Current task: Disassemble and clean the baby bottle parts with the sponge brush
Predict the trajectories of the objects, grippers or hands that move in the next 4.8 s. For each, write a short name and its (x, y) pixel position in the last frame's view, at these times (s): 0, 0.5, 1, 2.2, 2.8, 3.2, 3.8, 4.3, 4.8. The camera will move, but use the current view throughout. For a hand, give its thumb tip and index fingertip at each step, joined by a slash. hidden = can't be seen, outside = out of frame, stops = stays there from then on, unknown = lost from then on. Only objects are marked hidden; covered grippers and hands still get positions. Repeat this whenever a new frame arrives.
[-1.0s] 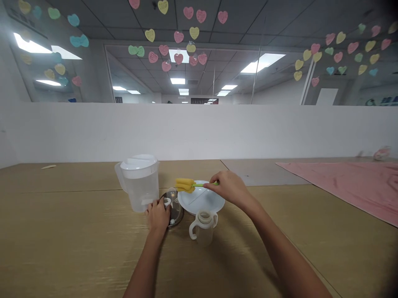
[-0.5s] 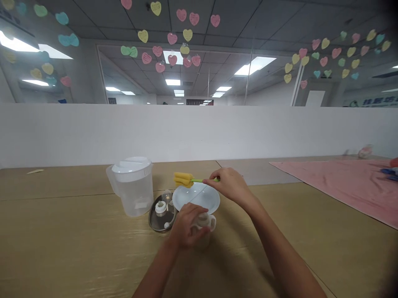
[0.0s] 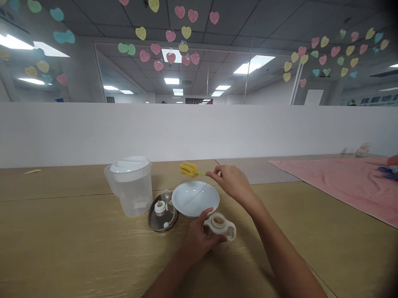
yellow sponge brush with green handle: (198, 172) (178, 171) (166, 196) (178, 199) (207, 175) (216, 193) (216, 196) stops
baby bottle with white handles: (216, 228) (167, 201) (163, 198) (172, 199) (169, 199) (194, 216) (207, 226) (208, 232) (208, 232)
thin wire straw brush: (195, 196) (195, 196) (195, 196) (195, 196) (195, 196) (195, 196) (195, 196) (195, 196) (187, 206)
left hand: (227, 239)/(216, 213) (176, 202)/(162, 192) (169, 199)/(160, 189) (180, 203)/(176, 191) (175, 200)/(170, 189) (205, 221)/(192, 203) (220, 233)/(208, 214) (171, 203)/(174, 202) (171, 211)/(172, 214)
right hand: (208, 172)/(215, 180) (206, 168)/(212, 183) (200, 184)/(211, 196) (189, 192)/(198, 202) (225, 172)/(229, 178) (227, 199)/(226, 199) unknown

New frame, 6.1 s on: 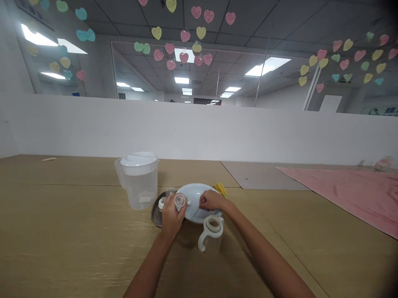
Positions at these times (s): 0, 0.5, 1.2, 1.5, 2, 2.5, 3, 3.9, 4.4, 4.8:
thin wire straw brush: (198, 209) (200, 185) (200, 177) (198, 180) (191, 189) (188, 198) hidden hidden hidden hidden
clear silicone nipple with straw: (180, 200) (189, 200) (189, 200) (190, 201) (191, 202) (190, 202) (191, 202) (191, 201) (189, 199) (188, 198)
left hand: (184, 199)/(184, 200) (189, 204)/(191, 205) (191, 203)/(192, 207) (192, 203)/(193, 206) (192, 204)/(194, 207) (192, 204)/(194, 209) (192, 203)/(195, 208) (193, 202)/(196, 205) (190, 200)/(193, 200) (189, 199)/(193, 200)
right hand: (202, 208)/(202, 209) (205, 180)/(203, 180) (197, 190)/(191, 192) (195, 184)/(187, 177) (195, 184)/(185, 175) (190, 190)/(178, 187) (191, 194)/(180, 191) (193, 198)/(189, 200) stops

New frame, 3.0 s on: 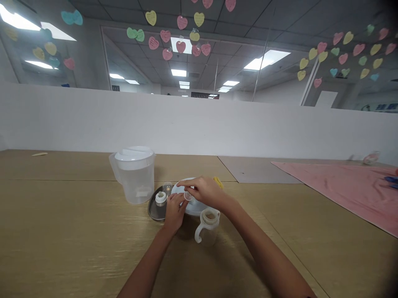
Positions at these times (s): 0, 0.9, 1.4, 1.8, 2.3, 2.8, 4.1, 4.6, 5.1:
thin wire straw brush: hidden hidden hidden hidden hidden hidden (198, 171) (201, 184) (202, 185)
left hand: (189, 197)/(192, 201) (190, 196)/(193, 199) (187, 194)/(190, 194) (186, 193)/(190, 194) (187, 195)/(190, 196) stops
right hand: (187, 188)/(176, 186) (189, 192)/(185, 194) (189, 191)/(186, 194) (188, 190)/(187, 193) (189, 189)/(188, 193) (186, 181)/(187, 184) (221, 158)/(218, 156) (212, 179)/(212, 181) (214, 179)/(215, 181)

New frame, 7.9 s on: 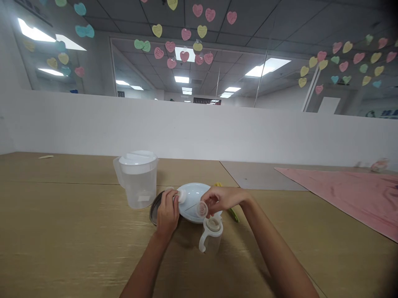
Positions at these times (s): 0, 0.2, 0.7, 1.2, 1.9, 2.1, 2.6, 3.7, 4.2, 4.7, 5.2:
clear silicone nipple with straw: (202, 209) (209, 209) (213, 224) stops
white bottle collar ring: (181, 196) (181, 196) (189, 198) (189, 195) (187, 195) (186, 195) (187, 195) (187, 193) (184, 192) stops
left hand: (176, 198)/(178, 192) (176, 198)/(178, 192) (183, 202)/(186, 197) (185, 201)/(185, 190) (184, 198)/(181, 191) (185, 198)/(180, 191) (185, 197)/(178, 191) (182, 195)/(181, 186) (180, 191)/(180, 185) (178, 191)/(178, 182) (177, 189)/(177, 185)
right hand: (207, 216)/(204, 217) (216, 226)/(207, 216) (193, 196)/(191, 194) (194, 198)/(189, 188) (189, 199)/(187, 188) (189, 198)/(187, 187) (190, 198)/(188, 187) (192, 196)/(191, 185) (189, 195)/(193, 188) stops

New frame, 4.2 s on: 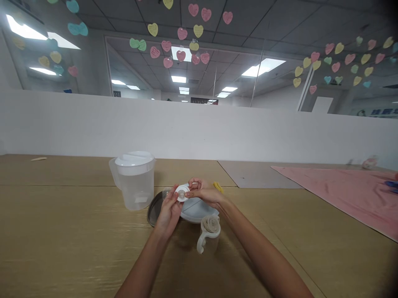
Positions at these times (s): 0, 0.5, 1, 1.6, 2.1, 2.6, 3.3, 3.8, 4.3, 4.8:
white bottle collar ring: (182, 193) (181, 194) (180, 194) (181, 191) (182, 192) (181, 195) (181, 196) (191, 189) (187, 199) (186, 201)
left hand: (178, 192)/(178, 186) (175, 192)/(176, 183) (175, 190)/(175, 186) (175, 190)/(177, 188) (178, 192)/(181, 190) (178, 191)/(183, 190) (177, 191)/(182, 190) (190, 201)/(184, 192) (186, 204)/(183, 200) (184, 203)/(182, 201)
right hand: (187, 196)/(190, 188) (184, 197)/(189, 187) (185, 195)/(190, 186) (183, 195)/(193, 189) (185, 193)/(187, 183) (184, 198)/(184, 184) (185, 197)/(185, 187) (192, 193)/(190, 183) (208, 178)/(207, 177) (215, 194)/(212, 193)

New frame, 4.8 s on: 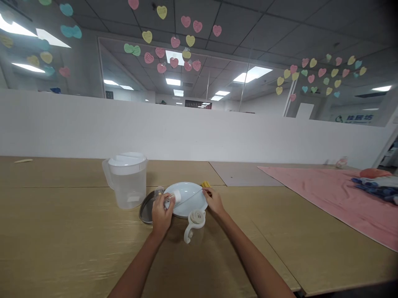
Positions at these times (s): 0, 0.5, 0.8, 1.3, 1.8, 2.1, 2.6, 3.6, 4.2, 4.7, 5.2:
white bottle collar ring: (176, 196) (180, 199) (183, 202) (187, 202) (186, 203) (199, 216) (198, 212) (199, 212) (197, 211) stops
left hand: (174, 198)/(172, 197) (178, 203)/(177, 196) (182, 204)/(180, 197) (181, 207)/(178, 197) (178, 207)/(177, 196) (189, 219)/(192, 207) (192, 213)/(196, 202) (200, 218)/(203, 209) (193, 214)/(195, 198) (195, 215)/(192, 197) (194, 217)/(192, 200)
right hand: (203, 191)/(201, 190) (203, 196)/(197, 190) (204, 198)/(198, 188) (203, 198)/(200, 187) (204, 197)/(199, 188) (204, 198)/(200, 189) (204, 198)/(200, 190) (204, 197)/(202, 189) (206, 198)/(197, 200) (202, 204)/(201, 211) (202, 207)/(201, 215)

